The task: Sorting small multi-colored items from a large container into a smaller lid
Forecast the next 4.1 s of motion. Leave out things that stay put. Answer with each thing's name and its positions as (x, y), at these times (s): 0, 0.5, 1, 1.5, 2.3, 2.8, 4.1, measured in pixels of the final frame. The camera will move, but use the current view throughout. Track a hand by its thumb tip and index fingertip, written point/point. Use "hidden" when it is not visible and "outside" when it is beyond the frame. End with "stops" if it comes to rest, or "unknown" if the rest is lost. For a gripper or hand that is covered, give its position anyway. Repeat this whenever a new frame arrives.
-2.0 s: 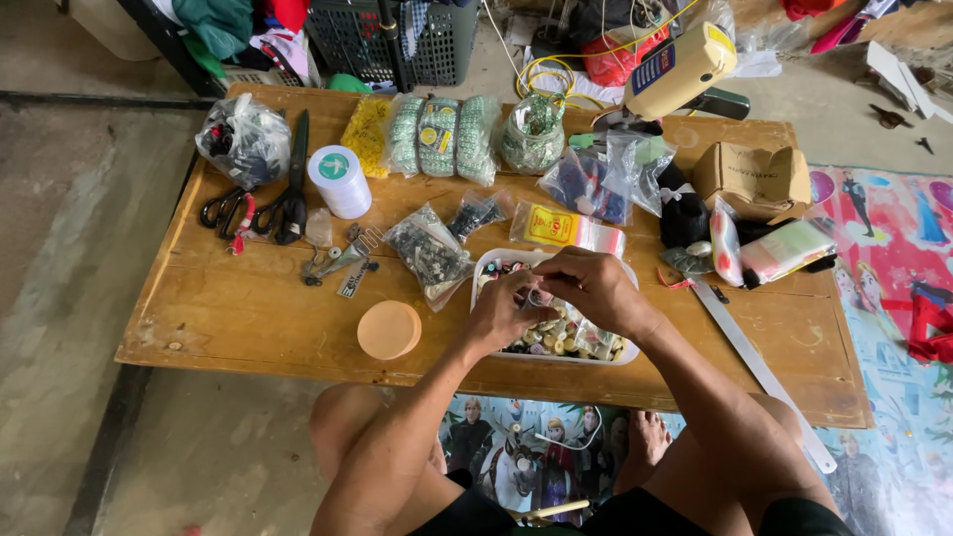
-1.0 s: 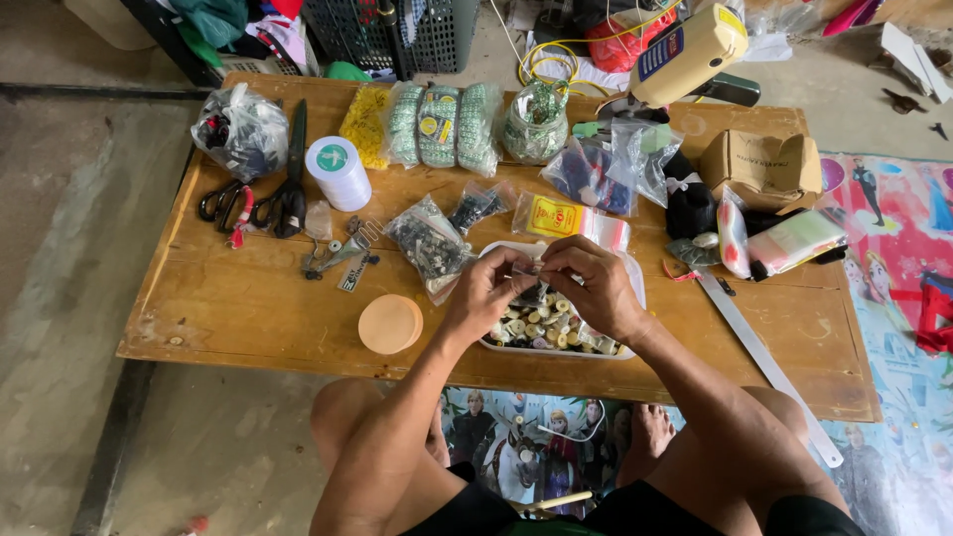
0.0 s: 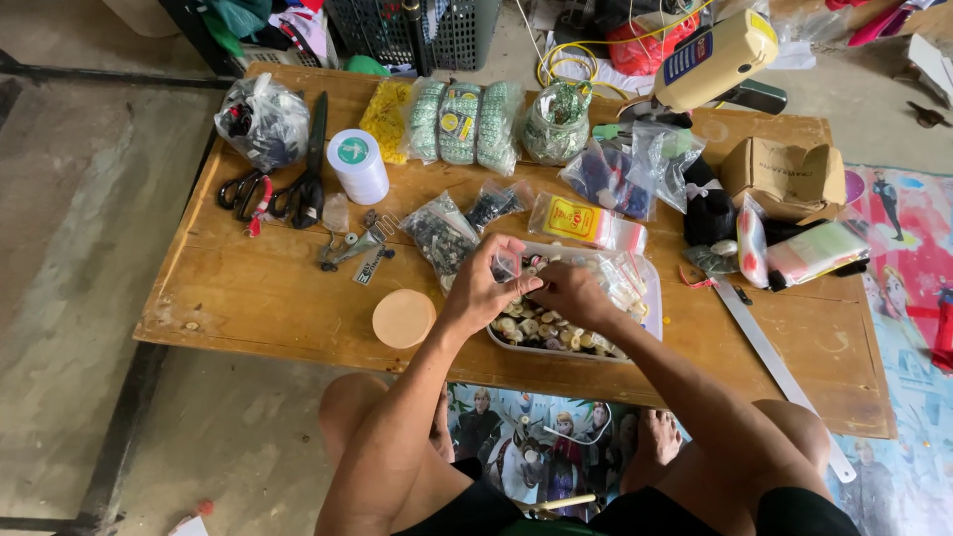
small clear bag of dark buttons: (506, 270) (550, 290) (556, 294) (555, 287) (558, 286) (560, 286) (550, 286)
left hand: (539, 280)/(520, 248) (578, 312)/(562, 283) (584, 321)/(569, 286) (584, 308)/(573, 263) (583, 306)/(571, 277) (575, 305)/(578, 277) (568, 289)/(575, 273)
right hand: (532, 301)/(535, 288) (580, 281)/(583, 259) (599, 269)/(594, 259) (577, 286)/(577, 272) (577, 278)/(575, 268) (581, 289)/(570, 280) (660, 238)/(657, 283)

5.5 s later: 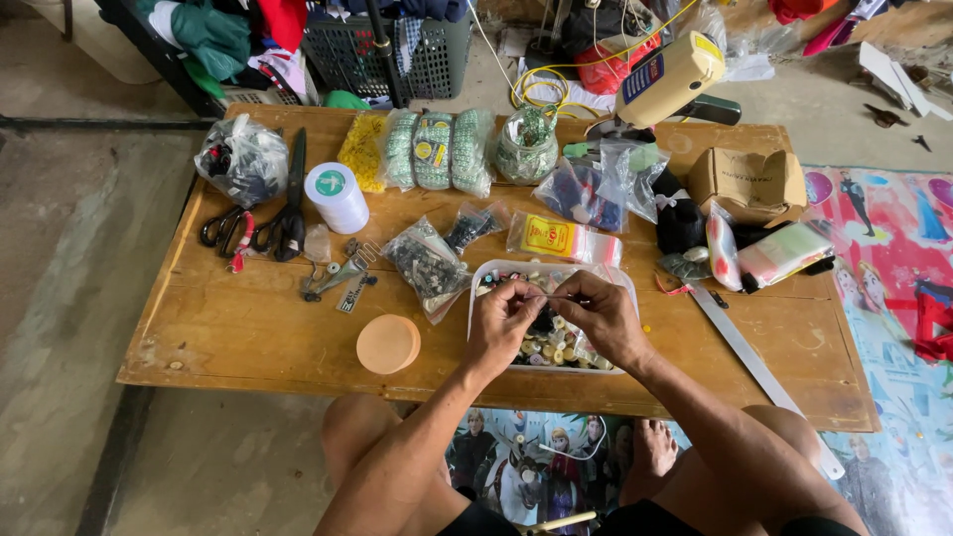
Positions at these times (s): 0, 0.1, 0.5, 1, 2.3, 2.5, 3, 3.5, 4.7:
small clear bag of dark buttons: (543, 313) (543, 314) (544, 320) (540, 323) (452, 209) stops
left hand: (544, 301)/(545, 301) (544, 302)/(545, 301) (545, 311)/(545, 311) (542, 318)/(541, 324) (420, 256)/(421, 241) (449, 261)/(453, 249) (470, 272)/(478, 263) (475, 273)/(485, 265) (524, 297)/(527, 296)
right hand: (552, 304)/(553, 299) (553, 305)/(554, 300) (553, 316)/(552, 311) (547, 317)/(549, 315) (509, 235)/(508, 234) (553, 285)/(550, 287) (508, 299)/(502, 290) (554, 316)/(539, 312) (616, 290)/(624, 286)

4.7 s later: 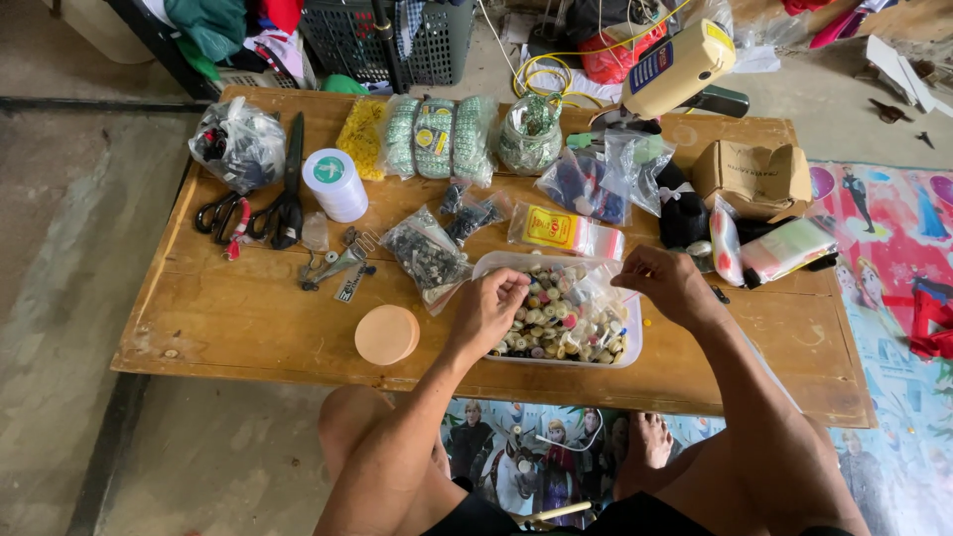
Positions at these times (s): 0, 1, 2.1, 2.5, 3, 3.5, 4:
small clear zip bag: (596, 286) (555, 306) (548, 314) (554, 306) (555, 315) stops
left hand: (525, 288)/(528, 287) (555, 318)/(563, 311) (567, 328)/(544, 313) (556, 330)/(549, 296) (570, 341)/(560, 292) (560, 339)/(569, 296) (569, 340)/(563, 297)
right hand: (618, 282)/(626, 278) (560, 323)/(559, 317) (552, 327)/(557, 322) (552, 329)/(554, 318) (555, 328)/(571, 322) (548, 338)/(549, 332) (552, 342)/(550, 310)

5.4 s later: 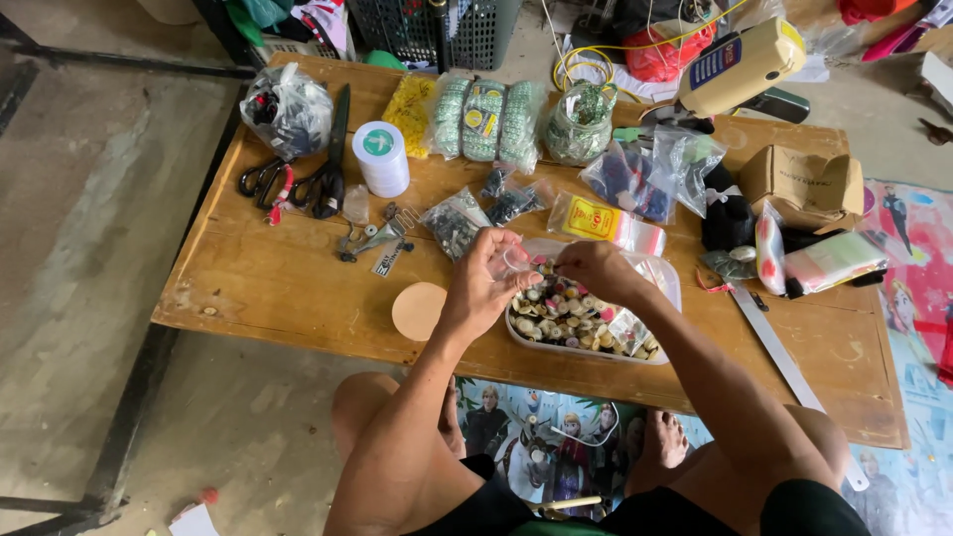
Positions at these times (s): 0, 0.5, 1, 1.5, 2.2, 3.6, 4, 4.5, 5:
small clear zip bag: (511, 262) (522, 264) (521, 266) (526, 265) (553, 281) (545, 271) (565, 278) (559, 279) (534, 259)
small dark blue button: hidden (627, 365) (661, 338) (696, 312) stops
left hand: (542, 280)/(519, 245) (552, 281)/(533, 246) (551, 285)/(531, 251) (556, 285)/(539, 250) (583, 307)/(568, 267) (567, 295)/(548, 256) (588, 304)/(571, 271) (581, 306)/(570, 268) (556, 275)/(537, 244)
right hand: (556, 274)/(557, 270) (627, 358)/(626, 363) (717, 273)/(712, 297) (546, 293)/(554, 291) (589, 266)/(589, 258) (582, 265)/(580, 247) (576, 272)/(577, 262) (566, 282)/(568, 275) (564, 320)/(566, 318)

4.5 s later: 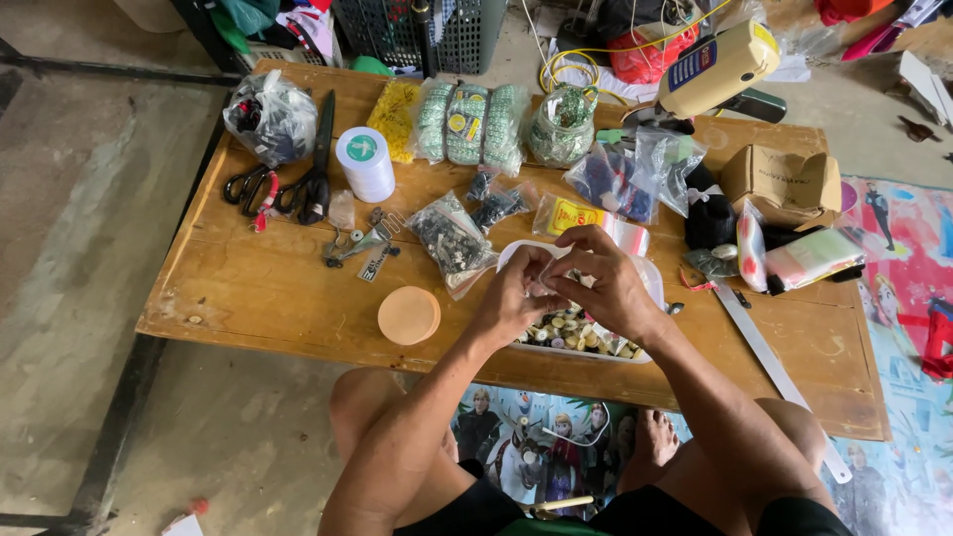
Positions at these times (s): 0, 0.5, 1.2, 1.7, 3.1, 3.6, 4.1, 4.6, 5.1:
small clear zip bag: (542, 278) (517, 259) (545, 276) (514, 259) (511, 261) (520, 261) (536, 272) (547, 275) (545, 270)
left hand: (565, 304)/(553, 267) (539, 274)/(520, 244) (571, 303)/(554, 267) (538, 275)/(519, 241) (538, 276)/(517, 242) (547, 276)/(525, 242) (559, 288)/(543, 257) (574, 295)/(554, 263) (567, 290)/(549, 258)
right hand: (548, 281)/(551, 274) (550, 319)/(552, 318) (568, 270)/(566, 253) (516, 314)/(516, 307) (529, 314)/(537, 316) (520, 316)/(524, 309) (577, 243)/(581, 233) (560, 252)/(567, 243) (564, 254)/(566, 248)

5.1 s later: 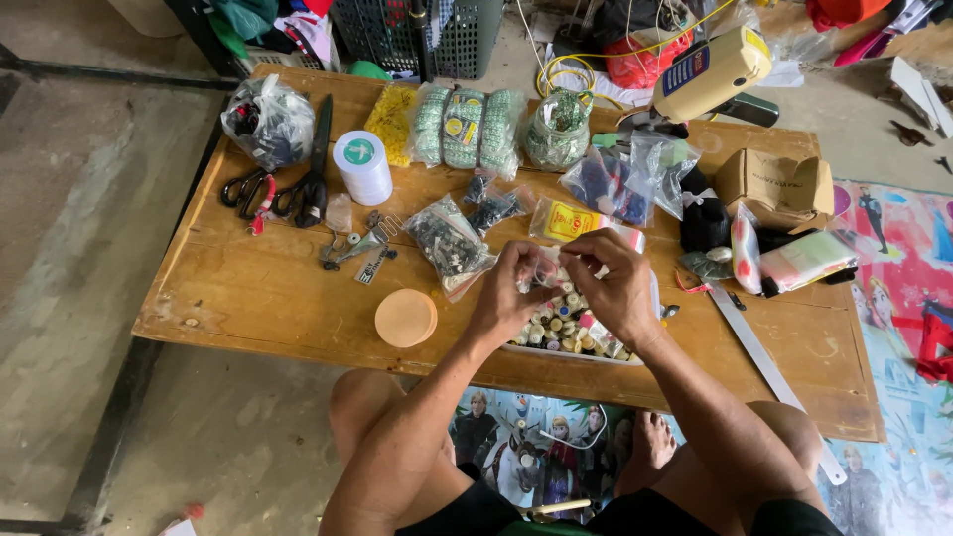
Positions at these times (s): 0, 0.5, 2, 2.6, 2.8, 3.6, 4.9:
small clear zip bag: (542, 272) (521, 265) (536, 275) (526, 266) (511, 256) (503, 253) (551, 282)
left hand: (563, 292)/(546, 260) (546, 277)/(522, 242) (558, 292)/(541, 258) (552, 280)/(532, 248) (539, 266)/(516, 236) (530, 264)/(505, 233) (570, 304)/(556, 269)
right hand: (561, 256)/(563, 250) (559, 325)/(542, 298) (587, 265)/(585, 255) (580, 261)/(574, 255) (549, 286)/(546, 279) (521, 301)/(530, 294) (576, 268)/(571, 258)

